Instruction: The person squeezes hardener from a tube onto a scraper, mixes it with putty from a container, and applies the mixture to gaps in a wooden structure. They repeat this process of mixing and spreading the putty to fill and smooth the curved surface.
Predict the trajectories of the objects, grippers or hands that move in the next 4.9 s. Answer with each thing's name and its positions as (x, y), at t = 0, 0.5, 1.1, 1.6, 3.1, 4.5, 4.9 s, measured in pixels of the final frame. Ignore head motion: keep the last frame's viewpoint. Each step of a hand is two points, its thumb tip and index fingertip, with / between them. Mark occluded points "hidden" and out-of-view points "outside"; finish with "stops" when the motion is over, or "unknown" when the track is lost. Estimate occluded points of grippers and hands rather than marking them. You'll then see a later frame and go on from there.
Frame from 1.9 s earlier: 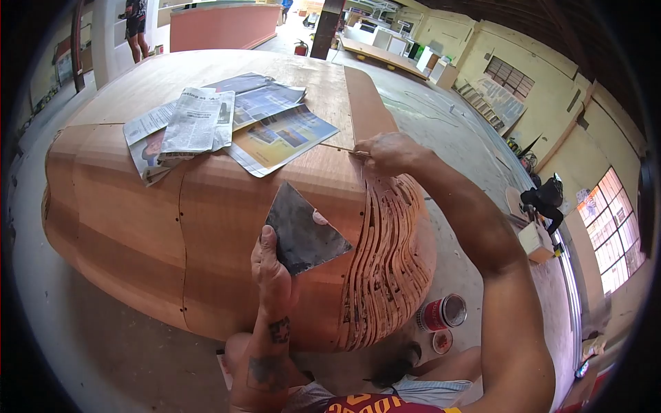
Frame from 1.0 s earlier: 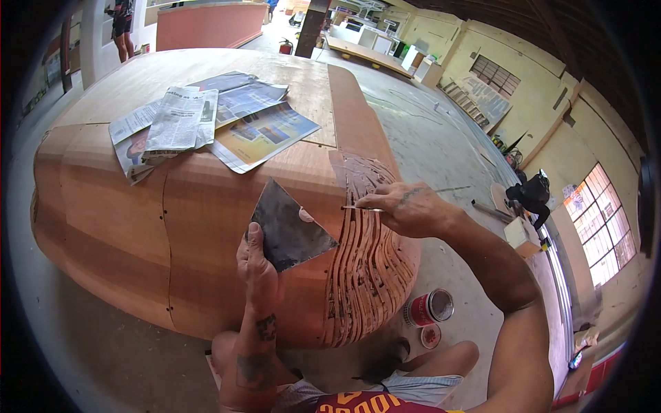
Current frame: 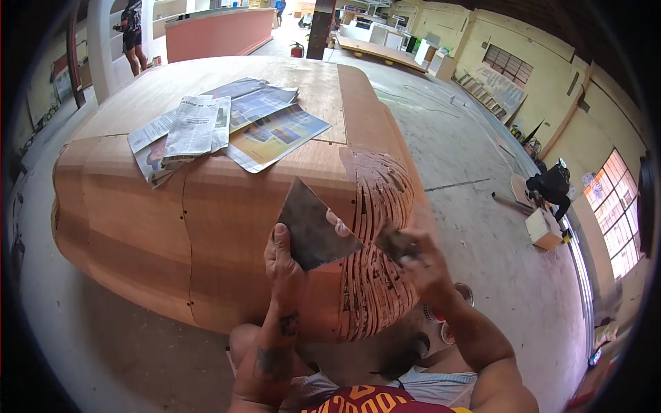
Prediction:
wide metal mixing plate: (314, 227) (350, 245) (305, 226) (303, 225) (319, 234) (293, 229) (299, 236)
metal scraper with pale handle: (397, 244) (387, 268) (370, 175) (361, 163) (395, 261) (365, 210) (368, 259)
left hand: (277, 227)/(299, 217) (325, 248)/(336, 248) (274, 225)/(292, 229) (274, 225)/(291, 224) (287, 237)/(305, 229) (262, 229)/(277, 236) (270, 232)/(284, 229)
right hand: (405, 261)/(403, 233) (391, 271)/(380, 249) (377, 187)/(364, 169) (372, 172)/(361, 163) (396, 270)/(394, 246) (371, 224)/(361, 200) (364, 282)/(360, 261)

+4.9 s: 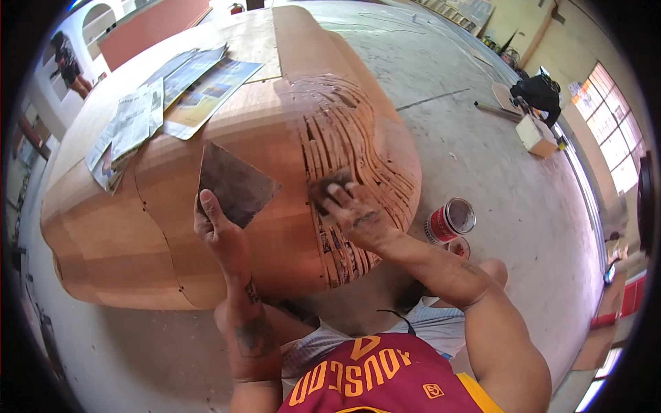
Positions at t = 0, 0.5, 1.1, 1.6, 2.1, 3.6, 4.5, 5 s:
wide metal mixing plate: (236, 186) (254, 194) (306, 198) (316, 190) (299, 192) (278, 190) (334, 209) (365, 226)
metal scraper with pale handle: (330, 191) (378, 205) (352, 223) (387, 213) (375, 233) (371, 242) (487, 228) (480, 209)
left hand: (201, 192)/(220, 184) (215, 198)/(236, 189) (275, 190)/(294, 182) (280, 185)/(304, 173) (260, 197)/(277, 190) (257, 193)/(264, 192) (310, 200)/(310, 220) (348, 235)/(348, 205)
right hand: (334, 218)/(322, 194) (389, 217)/(371, 197) (358, 230)/(342, 209) (388, 233)/(394, 209) (392, 249)/(384, 226) (368, 257)/(364, 236) (493, 241)/(489, 229) (483, 210)/(483, 208)

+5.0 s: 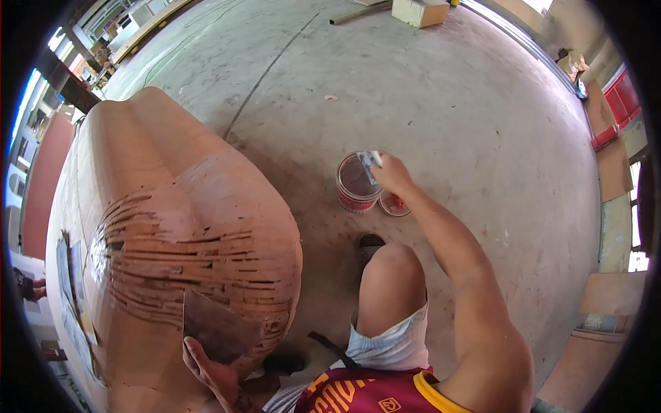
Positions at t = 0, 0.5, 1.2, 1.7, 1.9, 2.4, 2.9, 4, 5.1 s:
wide metal mixing plate: (219, 328) (222, 315) (244, 301) (299, 233) (310, 202) (349, 154) (273, 295) (235, 381) (236, 377)
metal scraper with pale handle: (370, 165) (358, 169) (358, 177) (372, 162) (379, 142) (408, 94) (336, 284) outside (261, 375)
left hand: (210, 349)/(184, 333) (229, 330)/(185, 315) (237, 314)/(203, 297) (267, 236)/(281, 245) (288, 203)/(300, 218) (321, 144)/(342, 150) (223, 296)/(247, 276) (210, 386)/(215, 371) (211, 383)/(218, 367)
right hand: (374, 165)/(375, 159) (361, 178)/(363, 175) (355, 178)/(355, 178) (377, 162)/(371, 160) (383, 141)/(374, 138) (418, 96)/(399, 86) (337, 292)/(312, 273) (267, 406)/outside (292, 375)/(239, 377)

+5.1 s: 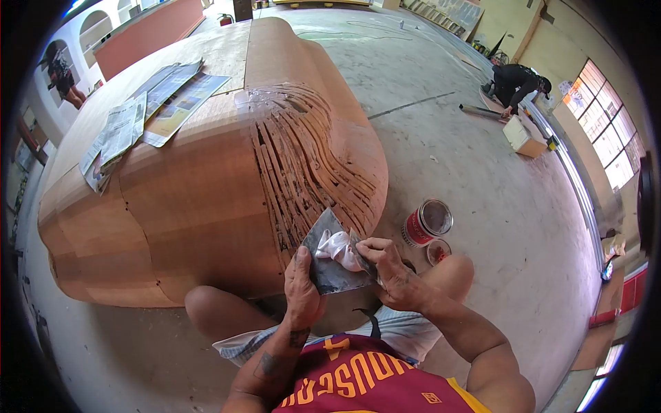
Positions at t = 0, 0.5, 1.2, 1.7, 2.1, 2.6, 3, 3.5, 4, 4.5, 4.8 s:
wide metal mixing plate: (334, 256) (326, 249) (349, 251) (342, 244) (372, 239) (368, 244) (371, 246) (387, 263) (372, 253) (345, 226) (359, 221)
metal scraper with pale handle: (365, 262) (398, 239) (386, 268) (402, 261) (417, 275) (404, 276) (408, 279) (401, 282) (472, 227) (469, 276) (452, 261)
left hand: (300, 249)/(320, 241) (292, 242)/(310, 234) (319, 244)/(338, 240) (310, 236)/(327, 230) (342, 228)/(359, 225) (343, 234)/(358, 235) (347, 235)/(360, 238) (370, 251)/(378, 257) (345, 243)/(353, 242) (340, 217)/(324, 207) (367, 216)/(334, 200)
right hand: (376, 281)/(361, 247) (399, 271)/(394, 239) (391, 285)/(383, 250) (408, 256)/(401, 244) (406, 272)/(398, 271) (397, 272)/(388, 275) (394, 275)/(385, 280) (365, 300)/(364, 283) (487, 231)/(482, 226) (470, 278)/(474, 273) (454, 266)/(452, 259)

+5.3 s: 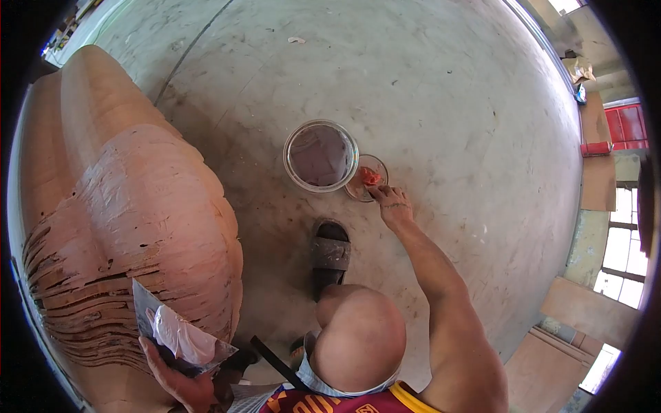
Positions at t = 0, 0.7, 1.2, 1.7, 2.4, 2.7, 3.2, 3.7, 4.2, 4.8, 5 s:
wide metal mixing plate: (179, 332) (180, 351) outside outside outside outside outside outside outside outside outside
metal scraper with pale handle: (372, 190) (399, 194) hidden outside outside outside outside outside outside outside hidden
left hand: (152, 347)/(140, 330) (144, 374)/(144, 345) outside/(149, 406) outside unknown
right hand: (381, 200)/(371, 188) (403, 198)/(393, 187) unknown

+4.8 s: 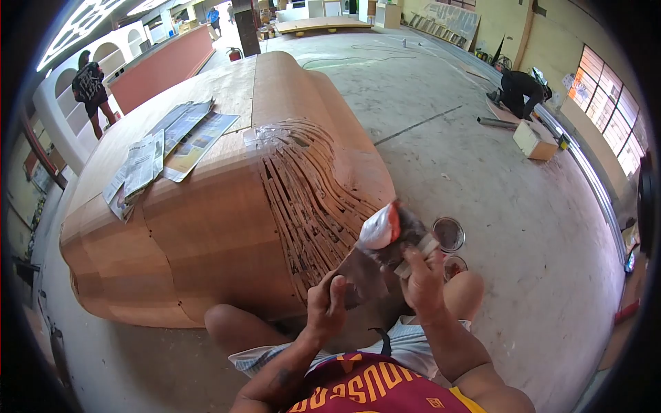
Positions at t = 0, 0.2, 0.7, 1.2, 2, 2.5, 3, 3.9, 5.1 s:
wide metal mixing plate: (358, 277) (351, 263) (334, 250) (328, 251) (333, 262) (334, 264) (328, 254) (314, 243) (334, 247)
metal scraper with pale handle: (402, 236) (387, 256) (377, 260) (340, 275) (340, 278) (347, 265) (366, 239) (399, 263) (367, 263)
left hand: (339, 277)/(346, 276) (319, 259)/(341, 255) (300, 248)/(323, 237) (305, 250)/(327, 247) (309, 257)/(330, 261) (310, 259)/(331, 260) (295, 252)/(319, 244) (281, 242)/(302, 239) (326, 263)/(334, 263)
right hand: (406, 247)/(401, 232) (389, 263)/(387, 247) (385, 275)/(368, 250) (364, 283)/(336, 266) (360, 275)/(338, 272) (369, 264)/(342, 252) (364, 253)/(363, 226) (407, 266)/(399, 248) (369, 260)/(359, 247)

